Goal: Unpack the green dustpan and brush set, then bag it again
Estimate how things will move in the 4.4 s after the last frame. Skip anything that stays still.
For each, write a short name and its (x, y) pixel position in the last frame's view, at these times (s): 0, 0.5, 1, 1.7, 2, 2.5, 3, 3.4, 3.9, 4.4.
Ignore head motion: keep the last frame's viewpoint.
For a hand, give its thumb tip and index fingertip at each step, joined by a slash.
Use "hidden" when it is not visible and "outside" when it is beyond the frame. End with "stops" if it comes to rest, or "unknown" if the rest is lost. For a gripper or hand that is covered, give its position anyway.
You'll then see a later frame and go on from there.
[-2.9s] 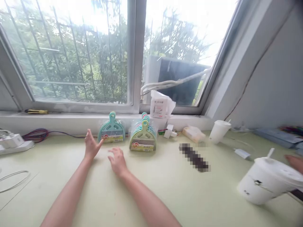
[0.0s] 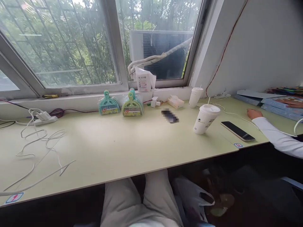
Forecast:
light green dustpan: (132, 107) (132, 107) (132, 107) (132, 107) (130, 110) (125, 125) (123, 123) (126, 122) (130, 123) (130, 123)
green hand brush with grey bristles: (132, 107) (132, 107) (132, 107) (132, 107) (130, 110) (125, 125) (123, 123) (125, 123) (130, 123) (131, 124)
colourful paper label card: (132, 113) (132, 113) (132, 113) (132, 113) (130, 116) (126, 132) (126, 130) (131, 130) (137, 129) (139, 127)
clear plastic bag: (132, 105) (132, 105) (132, 105) (132, 105) (130, 108) (125, 124) (123, 122) (126, 122) (129, 122) (125, 122)
right hand: (178, 200)/(176, 200) (155, 146)/(150, 149) (152, 158)/(148, 149) (139, 117)/(143, 111) (137, 118)/(139, 118) (137, 128)/(136, 127) (129, 135)/(130, 138) (134, 127)/(135, 130) (139, 125)/(142, 120) (139, 123)/(146, 116)

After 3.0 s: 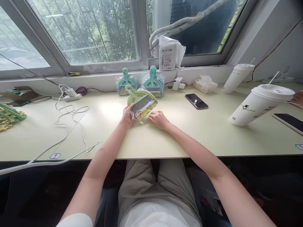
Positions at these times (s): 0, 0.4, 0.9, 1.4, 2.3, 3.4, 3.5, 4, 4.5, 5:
light green dustpan: (142, 103) (145, 103) (150, 103) (150, 104) (150, 108) (155, 124) (153, 123) (145, 116) (145, 117) (164, 123)
green hand brush with grey bristles: (142, 103) (145, 104) (151, 104) (151, 105) (151, 109) (158, 120) (170, 113) (174, 116) (173, 120) (168, 122)
colourful paper label card: (145, 110) (151, 111) (159, 110) (161, 108) (165, 106) (215, 111) stops
clear plastic bag: (142, 102) (145, 102) (148, 102) (145, 102) (115, 106) stops
left hand: (134, 104)/(134, 103) (135, 103)/(137, 102) (143, 111)/(145, 105) (136, 106)/(140, 107) (145, 108)/(136, 101) (151, 109)/(153, 113) (148, 110)/(149, 113) (134, 107)/(135, 109) (134, 110)/(134, 114) (155, 120)/(151, 124)
right hand: (148, 117)/(149, 120) (154, 109)/(154, 112) (159, 107)/(163, 102) (160, 105)/(169, 97) (167, 103)/(164, 103) (158, 105)/(159, 113) (162, 100)/(162, 110) (170, 109)/(172, 110) (168, 115)/(170, 115) (164, 114)/(164, 114)

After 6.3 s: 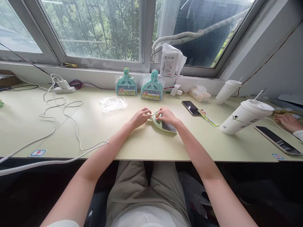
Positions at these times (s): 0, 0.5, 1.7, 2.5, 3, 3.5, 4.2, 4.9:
light green dustpan: (163, 125) (162, 123) (143, 106) (142, 105) (137, 102) (149, 105) (152, 106) (152, 100)
green hand brush with grey bristles: (164, 124) (163, 122) (144, 107) (142, 107) (138, 104) (149, 107) (151, 107) (153, 101)
colourful paper label card: (209, 119) (209, 119) (210, 120) (173, 127) (146, 116) (150, 114) (152, 113) (155, 107)
left hand: (147, 117)/(152, 118) (148, 118)/(152, 120) (140, 107)/(139, 105) (137, 104)/(136, 103) (135, 101)/(135, 100) (148, 106)/(149, 103) (151, 112)/(151, 106) (153, 105)/(149, 100)
right hand: (156, 119)/(156, 117) (156, 119)/(156, 118) (197, 109)/(199, 104) (180, 128)/(176, 126) (152, 119)/(150, 107) (157, 116)/(157, 112) (158, 113)/(158, 109) (161, 104)/(162, 102)

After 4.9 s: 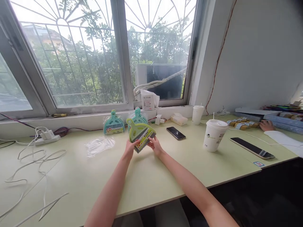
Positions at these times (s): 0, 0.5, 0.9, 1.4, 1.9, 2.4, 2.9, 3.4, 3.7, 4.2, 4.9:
light green dustpan: (141, 134) (141, 134) (142, 134) (143, 134) (145, 136) (145, 139) (145, 140) (144, 137) (145, 133) stops
green hand brush with grey bristles: (142, 134) (142, 135) (143, 134) (143, 135) (145, 136) (145, 139) (145, 140) (144, 137) (146, 133) stops
clear plastic bag: (100, 146) (100, 146) (100, 146) (100, 146) (97, 146) (124, 139) (126, 134) (129, 131) (132, 125) (141, 130) (142, 132)
left hand: (142, 139)/(138, 134) (140, 138)/(139, 135) (142, 141)/(140, 136) (142, 140)/(140, 135) (115, 140)/(111, 136) (126, 145)/(129, 141) (128, 144)/(131, 134) (128, 134)/(117, 131) (122, 133)/(123, 132) (138, 136)/(140, 135) (140, 137)/(142, 136)
right hand: (149, 136)/(150, 134) (148, 138)/(147, 137) (149, 138)/(148, 138) (147, 140)/(148, 139) (149, 140)/(150, 139) (149, 142)/(150, 140) (149, 143)/(149, 141) (149, 141)/(149, 139) stops

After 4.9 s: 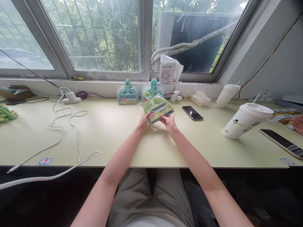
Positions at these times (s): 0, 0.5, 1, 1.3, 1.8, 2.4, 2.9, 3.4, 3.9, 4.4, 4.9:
light green dustpan: (157, 107) (160, 105) (160, 106) (160, 107) (159, 107) (159, 107) (158, 107) (156, 106) (151, 112) (152, 112) (156, 110)
green hand brush with grey bristles: (157, 108) (160, 107) (160, 108) (161, 107) (160, 108) (159, 108) (158, 108) (156, 108) (150, 112) (152, 112) (156, 111)
colourful paper label card: (160, 113) (162, 111) (162, 112) (162, 112) (162, 114) (161, 114) (159, 113) (158, 112) (150, 117) (153, 117) (157, 117)
left hand: (152, 111)/(154, 111) (157, 112)/(158, 109) (158, 116)/(158, 112) (157, 116)/(156, 112) (156, 117)/(156, 114) (155, 118)/(155, 113) (154, 117)/(155, 111) (151, 116)/(152, 111) (144, 116)/(145, 114) (147, 117)/(148, 115) (153, 116)/(154, 114)
right hand: (161, 114)/(163, 113) (163, 113)/(165, 111) (162, 115)/(164, 113) (162, 115)/(163, 113) (161, 117)/(162, 115) (161, 117)/(161, 115) (163, 114)/(162, 113) (169, 112)/(165, 116) (162, 118)/(159, 113) (162, 115)/(161, 114) (167, 115)/(166, 113)

